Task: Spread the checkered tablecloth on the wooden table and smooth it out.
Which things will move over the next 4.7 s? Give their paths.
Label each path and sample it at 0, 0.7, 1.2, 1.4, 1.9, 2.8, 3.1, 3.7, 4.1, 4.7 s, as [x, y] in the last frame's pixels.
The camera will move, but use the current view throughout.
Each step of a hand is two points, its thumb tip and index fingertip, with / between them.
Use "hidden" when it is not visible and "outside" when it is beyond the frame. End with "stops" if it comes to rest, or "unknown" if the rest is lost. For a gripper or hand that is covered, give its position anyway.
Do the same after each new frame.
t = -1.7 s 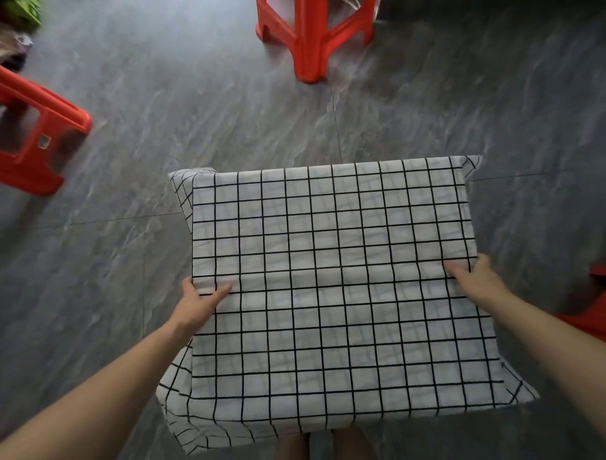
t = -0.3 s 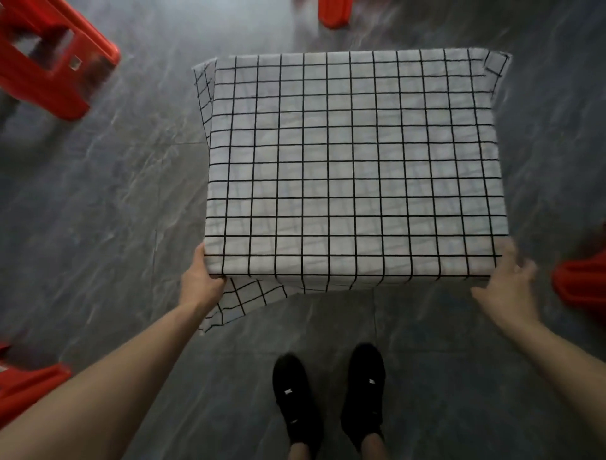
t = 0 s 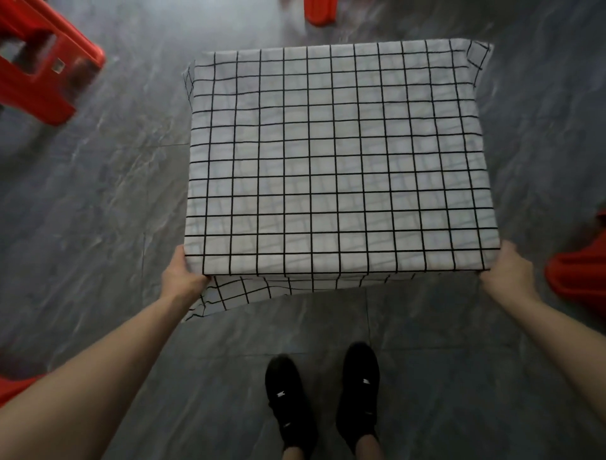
white checkered tablecloth: [337, 159] [336, 162] [333, 159] [331, 161] [330, 162] [339, 162] [341, 163] [324, 173] stops
left hand: [211, 270]/[197, 248] [193, 291]/[181, 235] [295, 272]/[307, 229] [296, 273]/[308, 230] [297, 272]/[307, 232] [181, 301]/[168, 255] [194, 313]/[186, 296] [141, 287]/[127, 222] unknown
right hand: [489, 274]/[501, 259] [477, 288]/[506, 233] [401, 276]/[400, 222] [449, 287]/[447, 233] [449, 253]/[451, 223] [348, 269]/[340, 242] [343, 269]/[336, 242] [287, 158]/[284, 107] unknown

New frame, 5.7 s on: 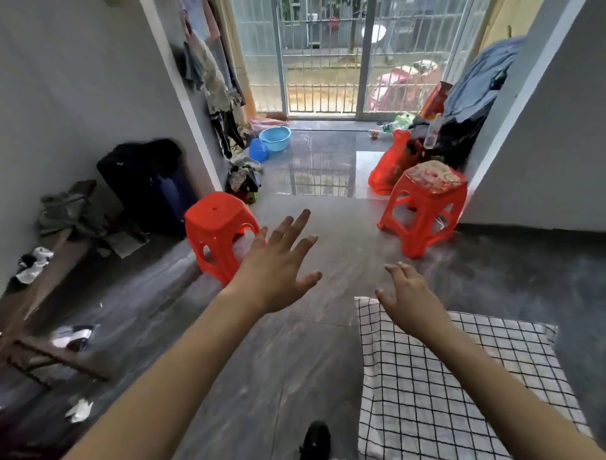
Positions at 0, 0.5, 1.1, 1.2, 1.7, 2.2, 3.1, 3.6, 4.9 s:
white checkered tablecloth: [459, 394] [459, 394] [459, 394] [459, 394] [459, 394] [468, 385] [467, 380] [459, 374] [462, 380]
left hand: [321, 271]/[318, 231] [398, 228]/[407, 202] [402, 260]/[426, 252] [397, 269]/[423, 263] [375, 304]/[406, 299] [380, 306]/[404, 310] [383, 301]/[383, 299] [408, 320]/[426, 317] [423, 350]/[443, 351]
right hand: [378, 292]/[388, 267] [444, 265]/[461, 252] [420, 328]/[457, 333] [411, 333]/[447, 339] [383, 411]/[414, 405] outside/[404, 450] [380, 453]/[417, 430] [403, 395]/[424, 396] [423, 441]/[442, 459]

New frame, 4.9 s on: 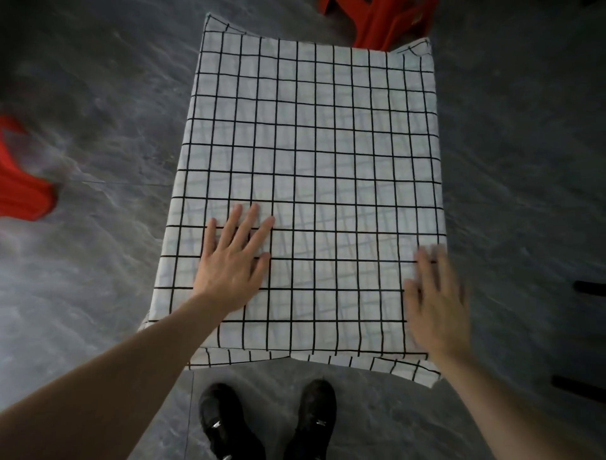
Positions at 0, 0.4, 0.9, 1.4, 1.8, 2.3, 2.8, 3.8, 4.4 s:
white checkered tablecloth: [311, 190] [313, 183] [317, 182] [315, 188] [315, 170] [314, 175] [311, 164] [301, 183] [301, 183]
left hand: [266, 250]/[268, 213] [268, 250]/[268, 212] [275, 241]/[269, 217] [200, 113]/[196, 85] [291, 117]/[300, 87] [210, 81]/[193, 56] [285, 187]/[297, 159] [238, 232]/[247, 200] [198, 183]/[210, 122]
right hand: [416, 279]/[428, 252] [341, 185]/[357, 155] [325, 184]/[337, 154] [330, 180]/[337, 153] [328, 180]/[337, 152] [328, 180]/[338, 152] [327, 182]/[336, 153] [386, 258]/[399, 237] [407, 167]/[431, 93]

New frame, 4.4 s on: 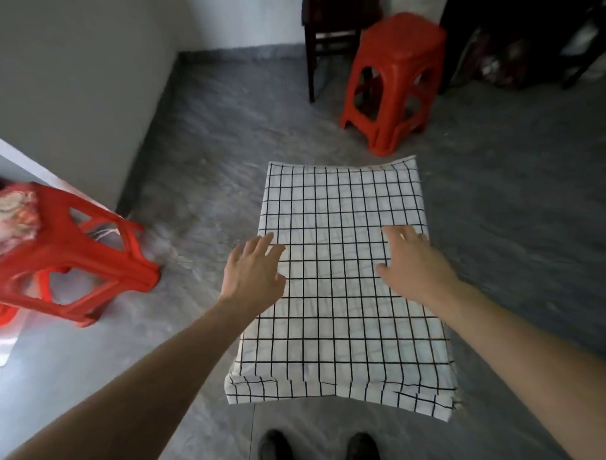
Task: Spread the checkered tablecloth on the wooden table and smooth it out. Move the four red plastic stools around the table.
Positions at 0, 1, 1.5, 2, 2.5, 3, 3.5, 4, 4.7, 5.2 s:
red plastic stool with floral seat: [62, 251] [62, 251] [62, 251] [62, 251] [62, 251] [62, 251] [62, 251] [62, 251] [47, 242] [43, 242]

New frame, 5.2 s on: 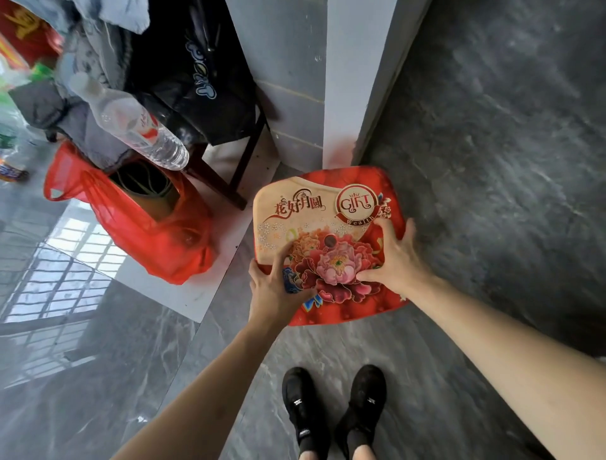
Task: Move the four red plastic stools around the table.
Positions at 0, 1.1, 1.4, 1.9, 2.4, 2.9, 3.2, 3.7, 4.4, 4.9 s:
red plastic stool with floral seat: [329, 245] [375, 272] [426, 294] [469, 321] [480, 308] stops
left hand: [316, 289]/[291, 241] [391, 325]/[392, 269] [473, 352]/[494, 298] [563, 379]/[598, 348] outside unknown
right hand: [355, 280]/[375, 220] [447, 342]/[501, 276] [541, 390]/outside outside outside unknown

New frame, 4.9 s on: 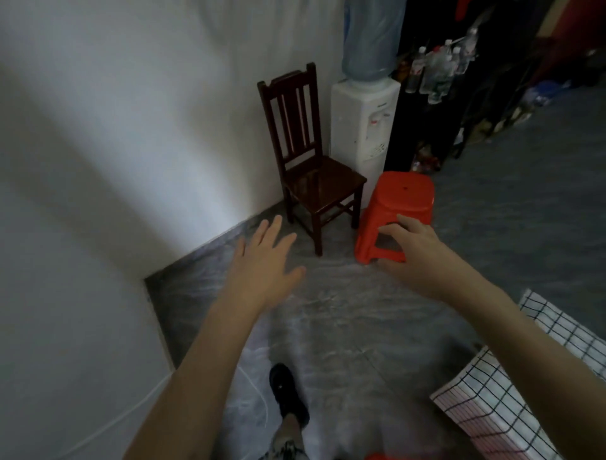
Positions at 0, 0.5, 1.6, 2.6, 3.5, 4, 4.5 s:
plain red plastic stool: [398, 213] [398, 213] [398, 213] [398, 213] [405, 213] [428, 253] [452, 281]
left hand: [304, 262]/[295, 226] [294, 160]/[293, 135] [380, 131]/[386, 113] [395, 192]/[393, 177] [394, 204]/[400, 191] [417, 236]/[425, 232] [446, 258]/[457, 261]
right hand: [378, 262]/[380, 226] [343, 157]/[349, 133] [419, 142]/[430, 127] [407, 203]/[421, 194] [411, 209]/[432, 199] [424, 253]/[453, 257] [440, 294]/[458, 311]

